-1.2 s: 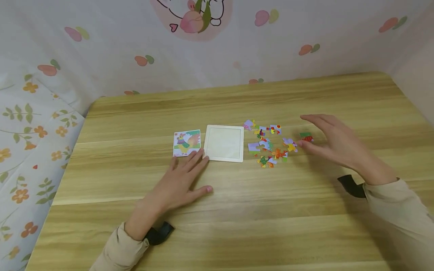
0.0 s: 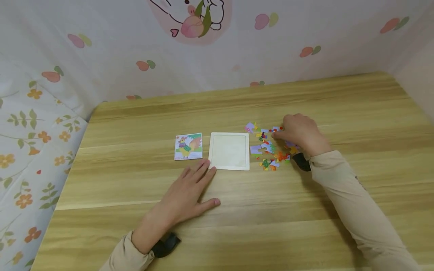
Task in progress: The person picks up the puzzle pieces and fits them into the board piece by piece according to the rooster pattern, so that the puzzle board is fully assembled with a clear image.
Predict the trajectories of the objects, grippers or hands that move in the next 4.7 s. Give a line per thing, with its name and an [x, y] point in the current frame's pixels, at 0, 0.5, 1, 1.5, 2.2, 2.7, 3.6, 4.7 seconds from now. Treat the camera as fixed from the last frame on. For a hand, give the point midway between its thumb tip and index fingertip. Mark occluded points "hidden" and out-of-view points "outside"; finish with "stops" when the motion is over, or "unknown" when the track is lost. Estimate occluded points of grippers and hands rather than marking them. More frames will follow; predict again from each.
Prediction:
puzzle piece with sun and rooster head: [276, 130] [275, 129] [238, 136] [216, 144] stops
right hand: [284, 137] [281, 134] [245, 137] [224, 143] [223, 141] [221, 139] [219, 142] [243, 118]

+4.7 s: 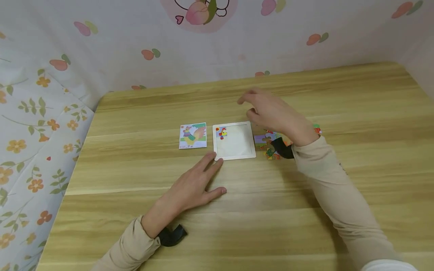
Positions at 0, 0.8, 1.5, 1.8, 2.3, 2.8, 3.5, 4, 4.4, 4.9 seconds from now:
blue sky puzzle piece with red comb: [272, 135] [272, 135] [272, 135] [272, 135] [269, 134] [271, 129] [245, 123] [231, 128] stops
right hand: [247, 108] [277, 113] [274, 122] [277, 125] [278, 139] [281, 135] [253, 123] [237, 127] stops

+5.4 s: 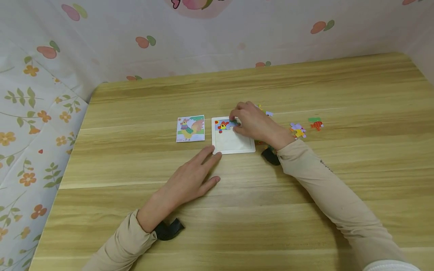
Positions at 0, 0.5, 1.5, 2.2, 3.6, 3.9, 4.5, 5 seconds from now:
right hand: [235, 125] [234, 125] [235, 126] [255, 107] [322, 123] stops

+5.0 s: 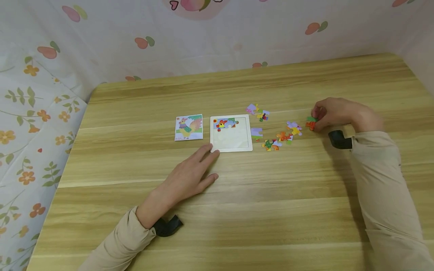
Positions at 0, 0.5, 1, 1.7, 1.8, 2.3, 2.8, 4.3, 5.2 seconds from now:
green and red tail puzzle piece: [311, 123] [303, 115] [263, 117] [242, 122] stops
right hand: [318, 123] [308, 115] [271, 116] [247, 120] [247, 120] [245, 121] [245, 122] [247, 123] [266, 105]

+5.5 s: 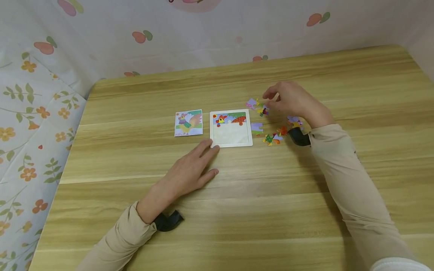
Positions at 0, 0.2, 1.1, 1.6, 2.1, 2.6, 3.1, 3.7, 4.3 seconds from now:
puzzle piece with striped rooster chest: [263, 111] [263, 111] [262, 110] [265, 109] [265, 108] [251, 114] [226, 127] [220, 128] [219, 128]
right hand: [268, 101] [270, 100] [264, 111] [269, 110] [270, 109] [256, 114] [231, 127] [225, 130] [224, 130]

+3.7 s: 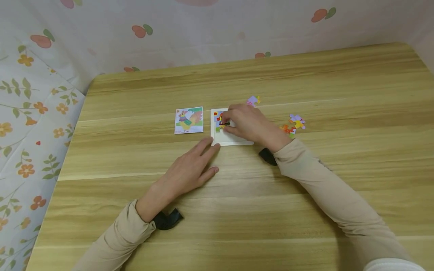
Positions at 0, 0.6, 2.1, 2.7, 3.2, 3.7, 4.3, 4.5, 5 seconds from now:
puzzle piece with green rooster wing: [274, 138] [274, 138] [274, 138] [274, 138] [274, 138] [274, 138] [270, 139] [267, 141] [266, 144]
right hand: [226, 128] [225, 129] [225, 128] [257, 102] [267, 109] [280, 110] [280, 141] [275, 141] [271, 148]

